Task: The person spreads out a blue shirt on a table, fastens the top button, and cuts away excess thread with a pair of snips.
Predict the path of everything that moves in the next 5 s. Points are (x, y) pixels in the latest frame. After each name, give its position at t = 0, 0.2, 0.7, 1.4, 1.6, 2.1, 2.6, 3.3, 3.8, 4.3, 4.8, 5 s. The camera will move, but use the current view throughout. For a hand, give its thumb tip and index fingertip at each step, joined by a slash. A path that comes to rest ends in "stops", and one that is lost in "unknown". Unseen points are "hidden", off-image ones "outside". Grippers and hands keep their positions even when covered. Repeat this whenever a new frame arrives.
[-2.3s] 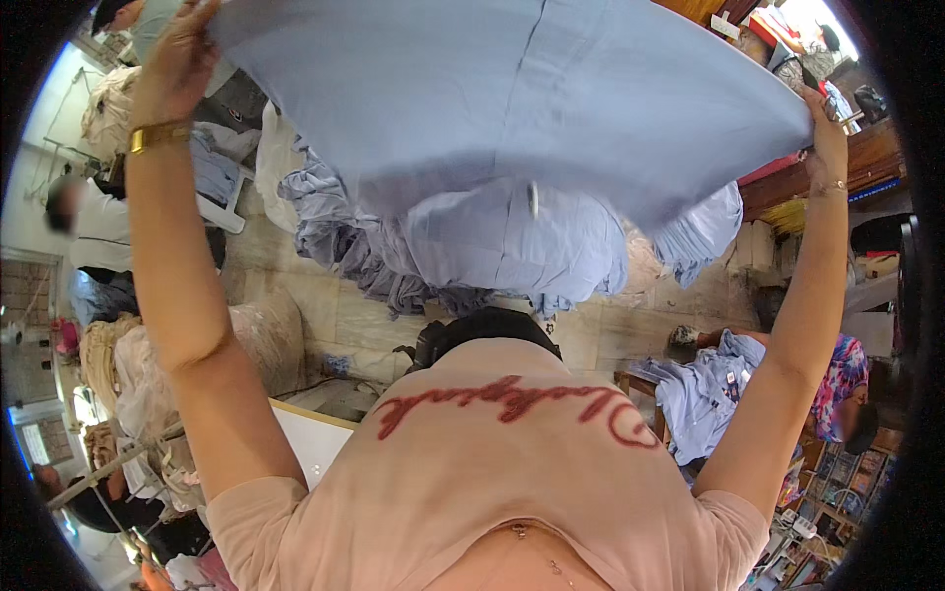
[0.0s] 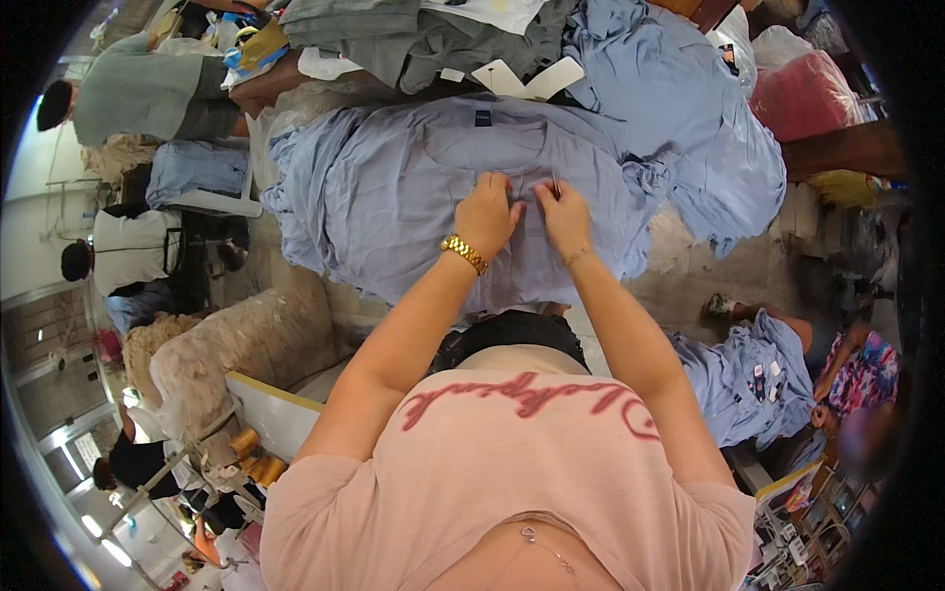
light blue buttoned shirt: (480, 199) (481, 201) (484, 207) (489, 209) (489, 211) (480, 213) (480, 217) (481, 219) (478, 218) (478, 211) stops
small thread snips: (557, 189) (551, 198) (537, 218) (536, 275) (554, 264) (535, 215) (500, 237) (502, 247) (496, 224) (518, 174) (528, 161) (535, 161)
left hand: (520, 207)/(510, 189) (509, 188)/(502, 181) (491, 169)/(488, 168) (488, 219)/(498, 196) (481, 223)/(494, 199) (481, 209)/(483, 211) (499, 225)/(501, 221) (489, 217)/(488, 214) (489, 211)/(487, 210) (390, 157)/(386, 134) (509, 182)/(502, 164) (504, 183)/(499, 166)
right hand: (539, 185)/(541, 190) (524, 168)/(530, 175) (521, 212)/(525, 212) (515, 270)/(518, 269) (525, 259)/(525, 260) (517, 215)/(520, 216) (496, 246)/(505, 236) (496, 257)/(503, 244) (492, 233)/(500, 227) (515, 181)/(519, 166) (515, 172)/(517, 175) (517, 172)/(520, 176)

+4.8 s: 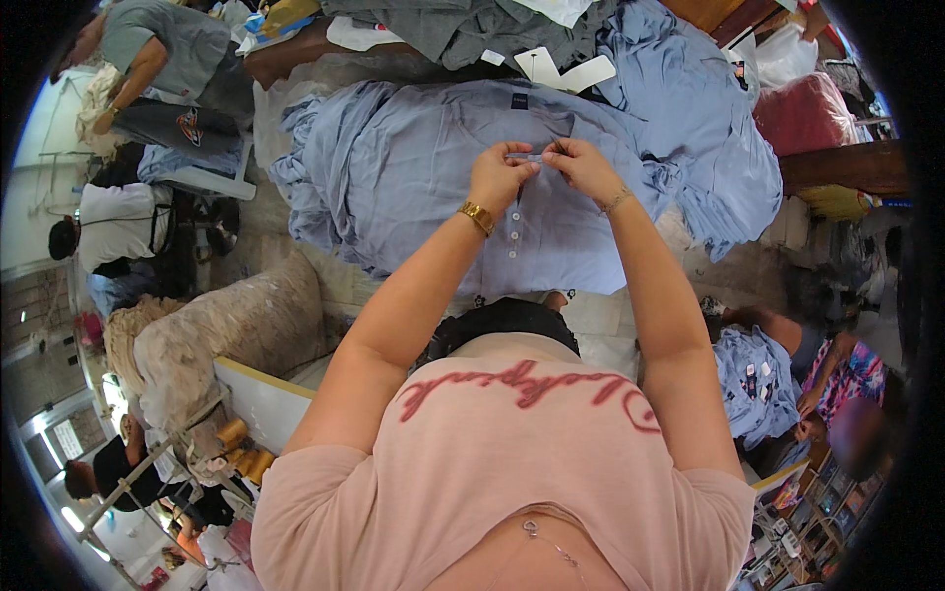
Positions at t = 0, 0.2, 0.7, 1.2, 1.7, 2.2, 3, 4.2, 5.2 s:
light blue buttoned shirt: (509, 189) (510, 191) (513, 192) (515, 190) (507, 192) (505, 195) (502, 192) (501, 194) (553, 62)
small thread snips: (557, 148) (564, 148) (568, 158) (547, 147) (552, 166) hidden hidden (646, 320) (852, 113)
left hand: (538, 167)/(530, 150) (535, 167)/(529, 150) (532, 162)/(524, 146) (532, 169)/(521, 141) (485, 162)/(482, 157) (504, 182)/(482, 184) (381, 150)/(359, 128) (350, 268)/(357, 263) outside
right hand: (545, 157)/(544, 161) (547, 158)/(548, 162) (547, 165)/(545, 163) (536, 148)/(542, 150) (538, 160)/(535, 157) (512, 160)/(517, 161) (633, 252)/(633, 240) (646, 296)/(650, 298) (841, 85)/(840, 87)

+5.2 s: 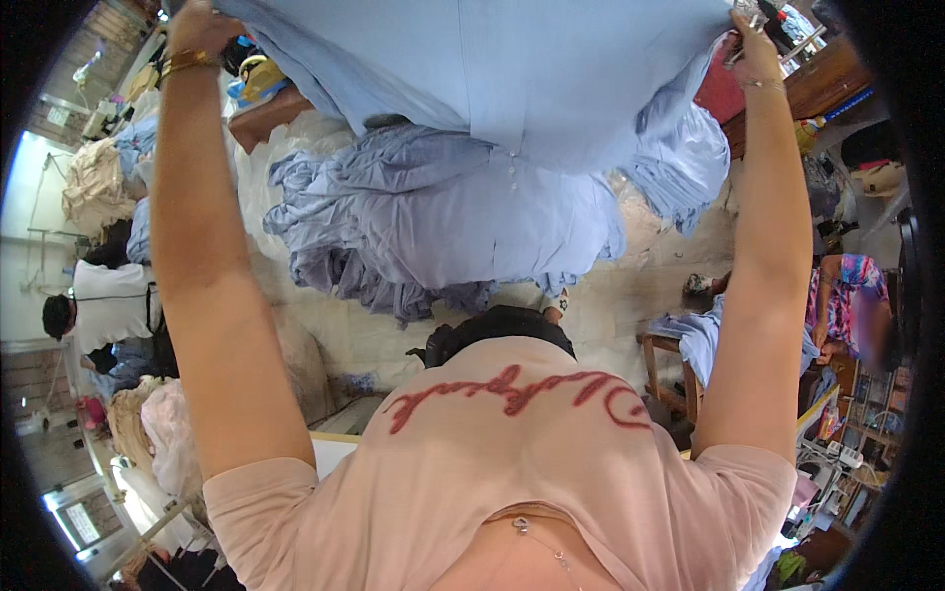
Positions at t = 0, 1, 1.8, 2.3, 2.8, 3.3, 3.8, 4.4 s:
light blue buttoned shirt: (495, 74) (478, 225) (475, 221) (470, 221) (470, 220) stops
small thread snips: (743, 33) (640, 296) hidden hidden hidden (528, 219) (512, 215) (515, 212)
left hand: (219, 8)/outside (374, 273)/(371, 260) (470, 277)/(470, 277) (447, 273)/(454, 274) (482, 257)/(480, 253) (478, 254)/(482, 250) (479, 251)/(484, 247) (484, 242)/(487, 238)
right hand: (726, 14)/(726, 16) (638, 277)/(638, 276) (646, 278)/(632, 268) (776, 375)/(724, 425) (789, 349)/(751, 403) (518, 226)/(512, 222) (495, 217)/(497, 214) (498, 218)/(499, 218)

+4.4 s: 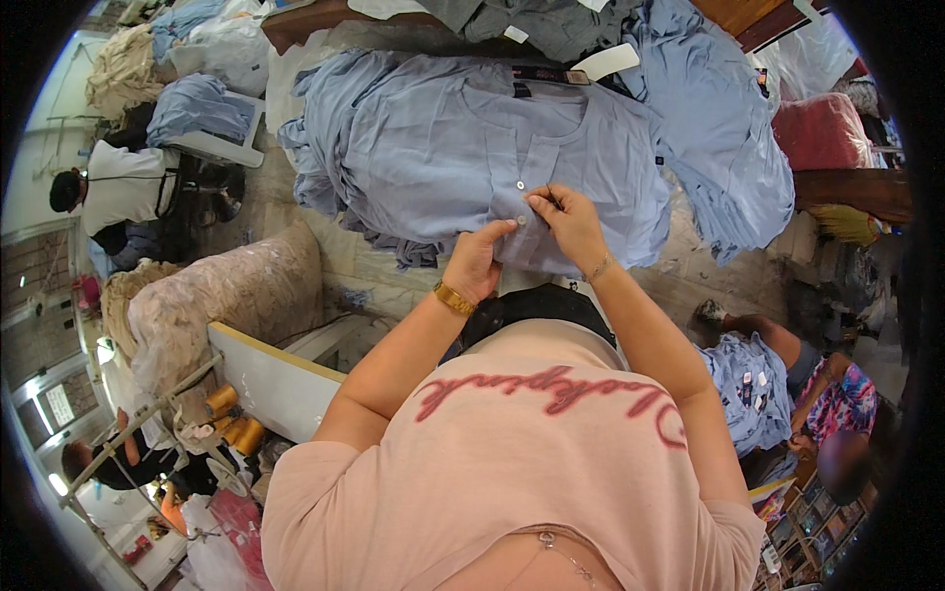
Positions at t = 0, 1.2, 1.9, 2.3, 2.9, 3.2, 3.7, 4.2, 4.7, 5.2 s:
small thread snips: (554, 198) (546, 214) hidden hidden hidden (520, 251) (515, 283) (536, 277) (560, 216) (563, 205)
left hand: (509, 221)/(514, 215) (503, 223)/(498, 225) (518, 262)/(506, 262) (547, 257)/(553, 258) (467, 264)/(469, 273) (473, 250)/(472, 245) (498, 239)/(498, 247) (509, 235)/(510, 236) (522, 212)/(519, 206) (534, 210)/(526, 203)
right hand: (533, 200)/(535, 198) (535, 213)/(539, 208) (578, 423)/(579, 422) (556, 406)/(553, 405) (605, 280)/(605, 268) (514, 250)/(508, 238) (514, 281)/(509, 267) (520, 268)/(521, 256) (540, 207)/(543, 208) (544, 199)/(541, 208)

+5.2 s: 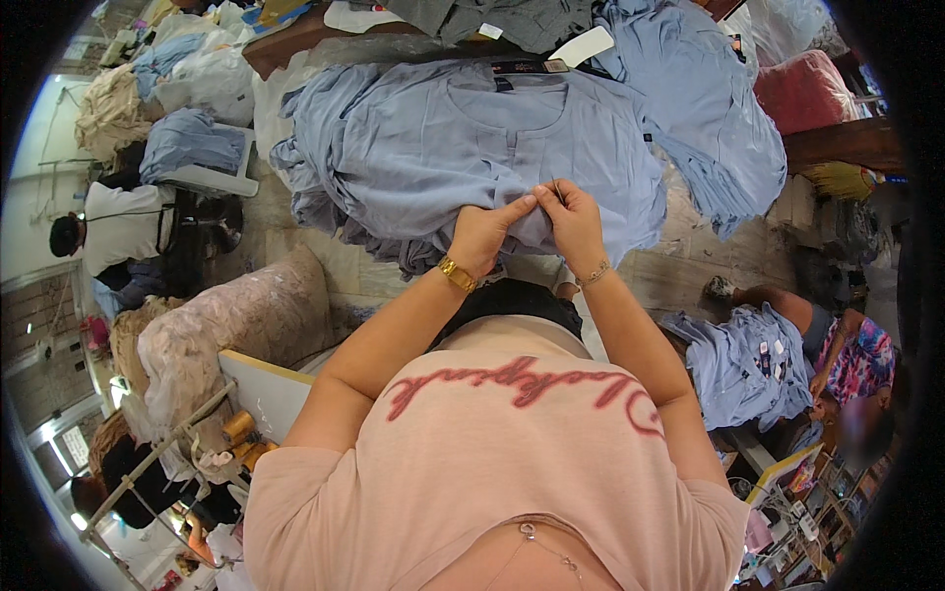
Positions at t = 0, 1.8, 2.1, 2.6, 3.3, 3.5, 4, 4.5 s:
small thread snips: (558, 192) (578, 189) (593, 244) (555, 202) (548, 201) (550, 200) (555, 210) (548, 204)
left hand: (529, 200)/(521, 194) (545, 201)/(539, 185) (540, 200)/(536, 184) (541, 200)/(536, 180) stops
right hand: (538, 188)/(536, 198) (554, 188)/(549, 193) (571, 203)/(560, 203) (553, 208)/(560, 221) stops

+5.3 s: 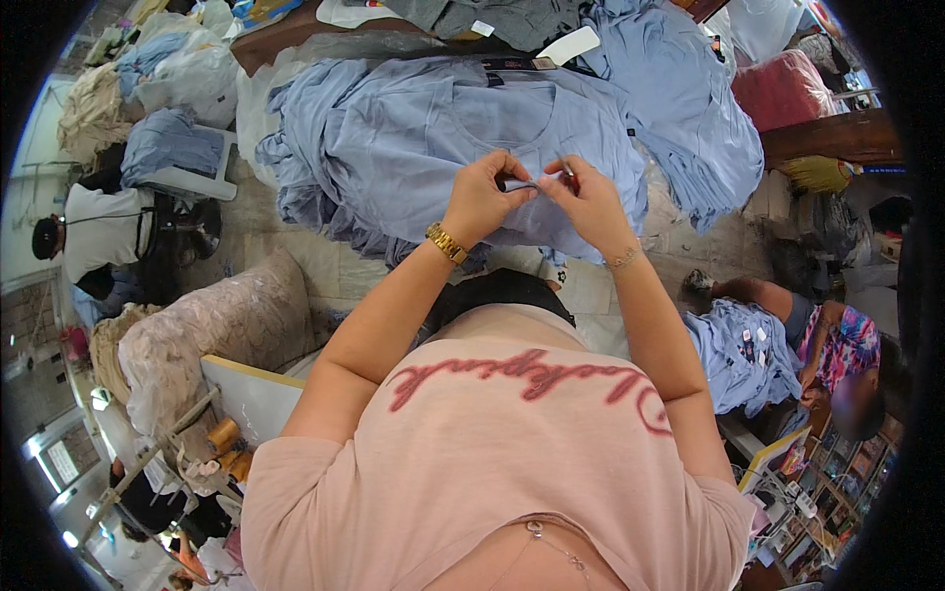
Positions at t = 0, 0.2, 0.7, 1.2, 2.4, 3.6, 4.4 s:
small thread snips: (567, 171) (558, 173) (542, 200) (560, 182) (545, 190) stops
left hand: (529, 195)/(522, 176) (530, 196)/(521, 186) (531, 203)/(531, 185) (532, 198)/(530, 181) (533, 188)/(529, 158) stops
right hand: (545, 178)/(551, 179) (539, 178)/(537, 182) (543, 200)/(539, 191) (539, 189)/(538, 189) (551, 187)/(543, 197) (552, 181)/(547, 192) (546, 183)/(554, 197)

